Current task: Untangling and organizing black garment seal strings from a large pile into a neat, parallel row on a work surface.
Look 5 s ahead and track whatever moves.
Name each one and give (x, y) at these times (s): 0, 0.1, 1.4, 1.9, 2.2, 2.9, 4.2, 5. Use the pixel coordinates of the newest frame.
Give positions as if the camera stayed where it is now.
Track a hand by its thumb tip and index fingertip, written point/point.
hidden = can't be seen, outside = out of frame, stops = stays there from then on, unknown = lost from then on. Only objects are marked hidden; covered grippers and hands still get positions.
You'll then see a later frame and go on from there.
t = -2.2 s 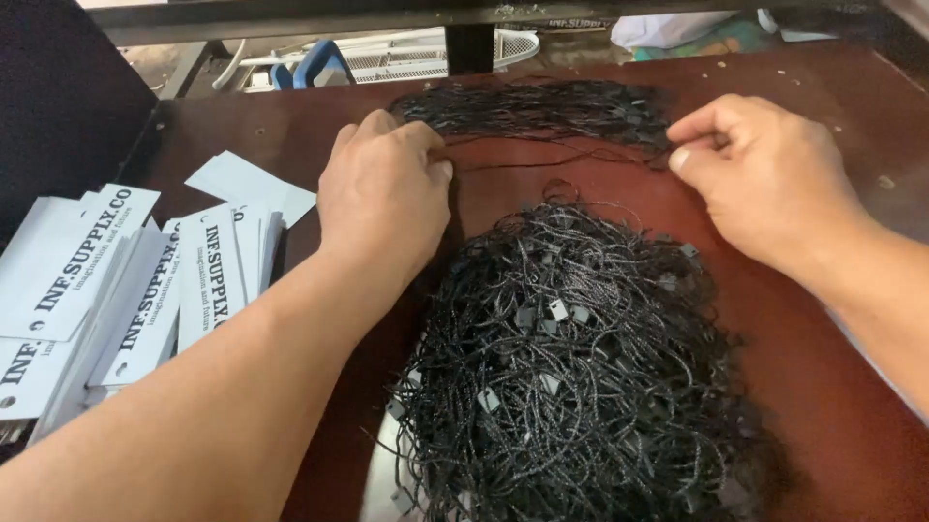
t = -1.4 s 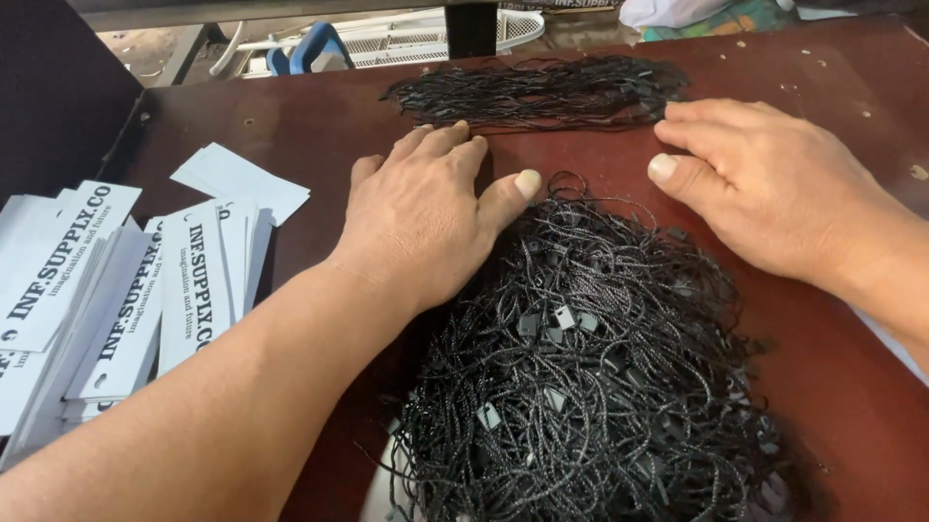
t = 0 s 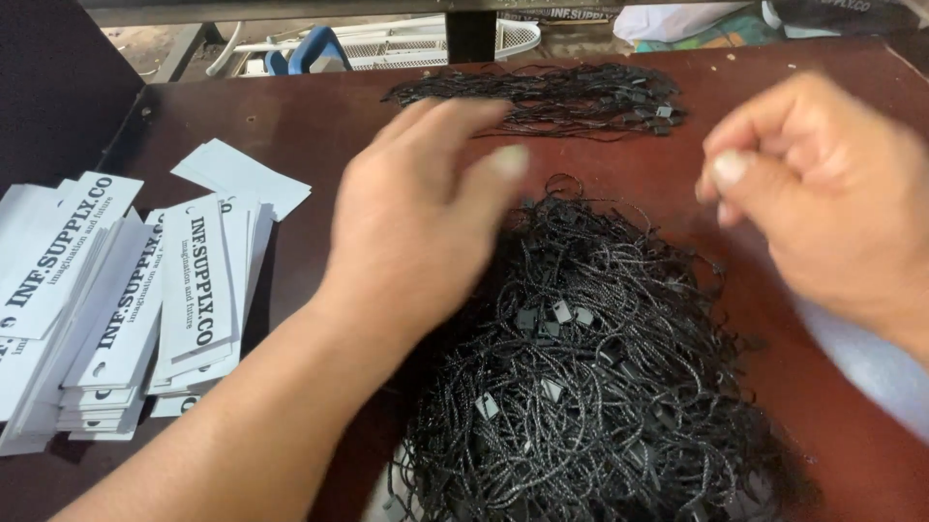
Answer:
black seal string: (698, 232) (651, 218) (557, 157) (555, 153) (554, 154) (550, 146) (549, 139) hidden
left hand: (510, 155)/(502, 111) (686, 154)/(641, 76) (428, 157)/(418, 157) (480, 189)/(439, 168) (487, 184)/(439, 156) (487, 188)/(438, 157) (422, 164)/(425, 154) (444, 199)/(447, 196)
right hand: (716, 162)/(722, 151) (679, 125)/(685, 107) (701, 153)/(679, 146) (681, 177)/(657, 146) (669, 171)/(665, 133) (664, 160)/(660, 136) (681, 233)/(652, 212) (682, 232)/(695, 244)

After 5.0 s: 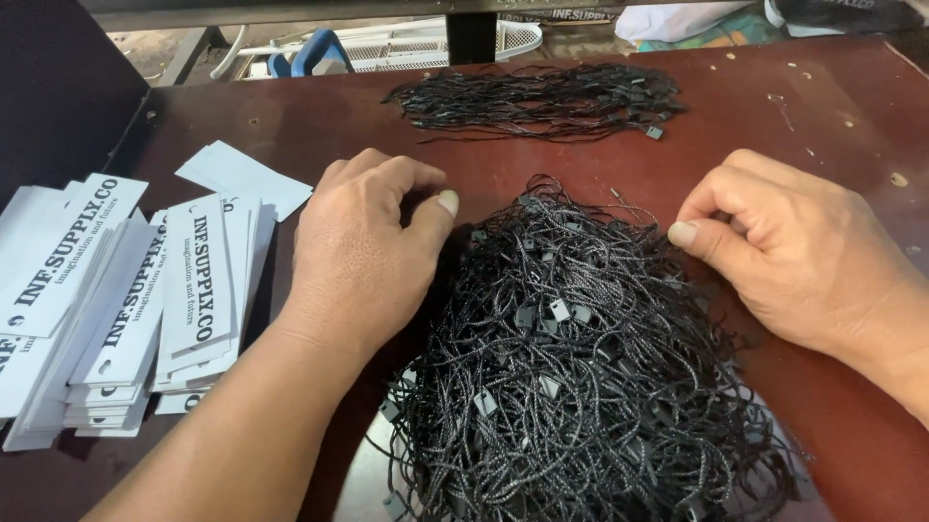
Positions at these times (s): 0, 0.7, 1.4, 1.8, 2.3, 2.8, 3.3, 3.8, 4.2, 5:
black seal string: (663, 242) (685, 236) (638, 185) (694, 161) (567, 148) (556, 158) (552, 143) (553, 141) hidden hidden
left hand: (443, 195)/(447, 193) (467, 196)/(468, 179) (664, 207)/(601, 131) (683, 181)/(660, 239) (426, 147)/(437, 172) (440, 165)/(430, 137) (478, 182)/(435, 145) (487, 175)/(440, 130) (444, 141)/(404, 119) (433, 147)/(416, 143)
right hand: (683, 228)/(696, 239) (715, 219)/(700, 200) (633, 145)/(630, 129) (722, 87)/(726, 85) (693, 152)/(689, 152) (707, 158)/(687, 142) (680, 164)/(668, 135) (681, 165)/(679, 109) (674, 251)/(661, 249) (687, 228)/(675, 239)

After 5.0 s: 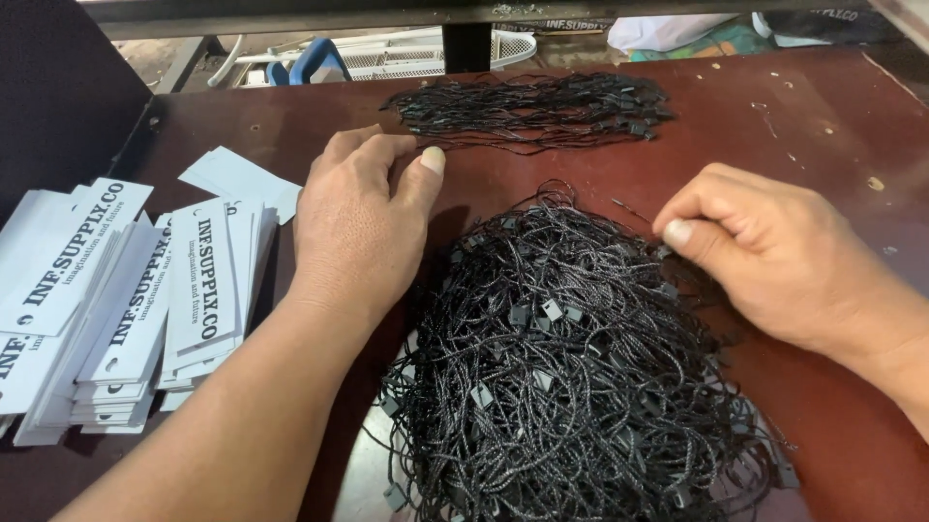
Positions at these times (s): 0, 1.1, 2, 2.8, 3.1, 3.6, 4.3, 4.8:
black seal string: (649, 225) (653, 225) (646, 138) (550, 165) (555, 165) (545, 165) (544, 148) hidden
left hand: (430, 152)/(413, 149) (494, 181)/(481, 138) (666, 191)/(660, 112) (420, 163)/(430, 179) (433, 161)/(429, 157) (485, 190)/(441, 167) (490, 191)/(439, 145) (451, 142)/(408, 121)
right hand: (675, 229)/(664, 240) (641, 189)/(646, 169) (625, 125)/(620, 114) (671, 175)/(668, 173) (681, 146)/(672, 155) (669, 175)/(651, 147) (654, 164)/(646, 141) (667, 238)/(645, 221)

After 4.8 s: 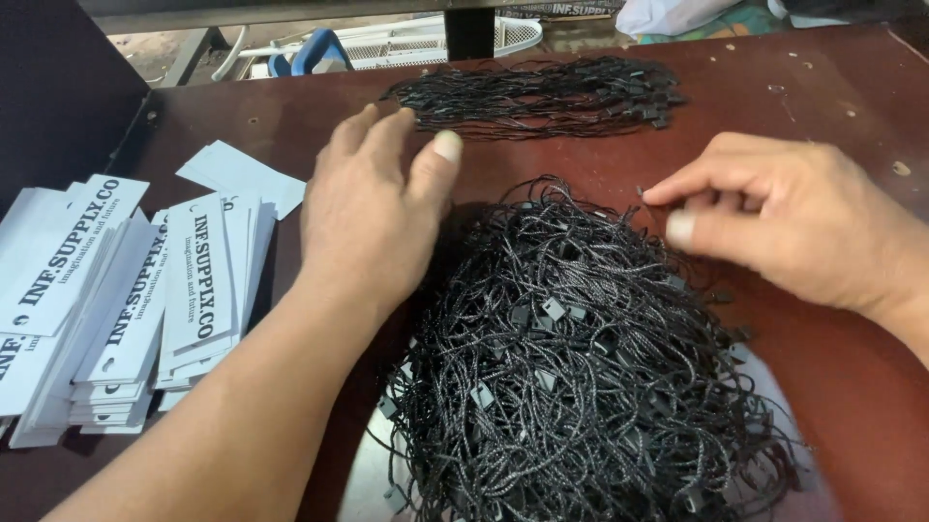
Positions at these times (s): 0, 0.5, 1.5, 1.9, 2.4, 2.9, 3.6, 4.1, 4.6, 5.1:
black seal string: hidden (675, 247) (703, 229) (612, 174) (646, 113) (542, 140) (543, 163) (544, 144) (541, 134) (542, 133)
left hand: (446, 131)/(403, 110) (460, 157)/(429, 146) (461, 161)/(449, 125) (618, 135)/(618, 108) (652, 114)/(637, 134) (412, 149)/(426, 154) (410, 160)/(412, 152) (445, 150)/(421, 176) (461, 149)/(423, 133) (462, 153)/(419, 126)
right hand: (675, 228)/(651, 210) (682, 215)/(686, 218) (687, 162)/(695, 164) (612, 93)/(603, 73) (652, 32)/(652, 13) (665, 138)/(664, 132) (676, 141)/(661, 148) (689, 148)/(656, 141) (669, 148)/(653, 130) (673, 148)/(651, 127)

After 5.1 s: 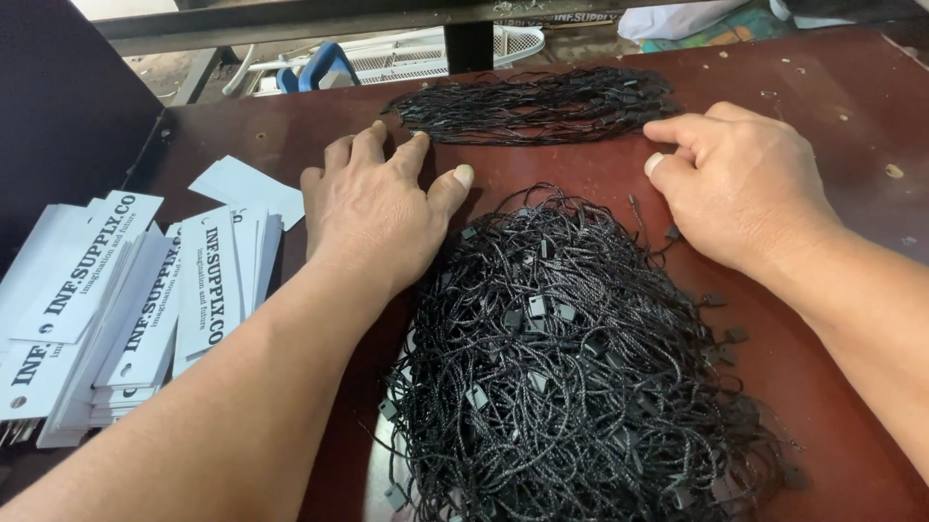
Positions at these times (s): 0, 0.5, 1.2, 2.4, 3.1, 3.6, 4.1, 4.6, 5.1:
black seal string: hidden hidden hidden (656, 225) (605, 105) (587, 121) (549, 167) stops
left hand: (463, 165)/(422, 139) (462, 167)/(421, 141) (444, 145)/(408, 125) (443, 148)/(410, 131) (633, 158)/(639, 172) (478, 107)/(465, 132) (421, 170)/(419, 173) (452, 191)/(422, 180) (491, 199)/(442, 161)
right hand: (668, 156)/(647, 136) (664, 152)/(653, 127) (649, 236)/(619, 206) (693, 226)/(677, 224) (634, 54)/(631, 34) (700, 125)/(702, 115) (674, 154)/(661, 162) (672, 181)/(664, 157) (670, 177)/(660, 151)

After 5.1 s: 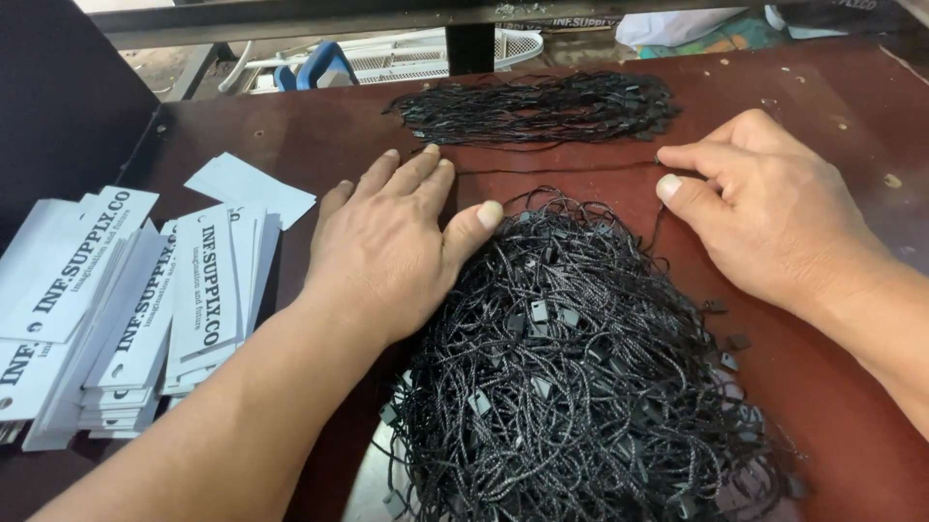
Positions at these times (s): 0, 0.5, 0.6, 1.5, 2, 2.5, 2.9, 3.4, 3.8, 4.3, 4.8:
black seal string: (555, 170) (548, 142) (547, 141) hidden hidden hidden hidden hidden hidden hidden hidden
left hand: (495, 202)/(444, 162) (499, 164)/(429, 127) (498, 163)/(429, 126) (457, 129)/(407, 101) (459, 132)/(411, 105) (456, 132)/(412, 107) (459, 134)/(415, 117) (453, 134)/(418, 126) (450, 135)/(417, 132) stops
right hand: (673, 183)/(663, 157) (651, 158)/(652, 130) (647, 155)/(651, 131) (663, 254)/(628, 219) (667, 273)/(659, 272) (689, 267)/(696, 276) (693, 294)/(688, 301) (707, 308)/(694, 308) (709, 311)/(679, 303) (709, 301)/(724, 299) (714, 330)/(701, 331)

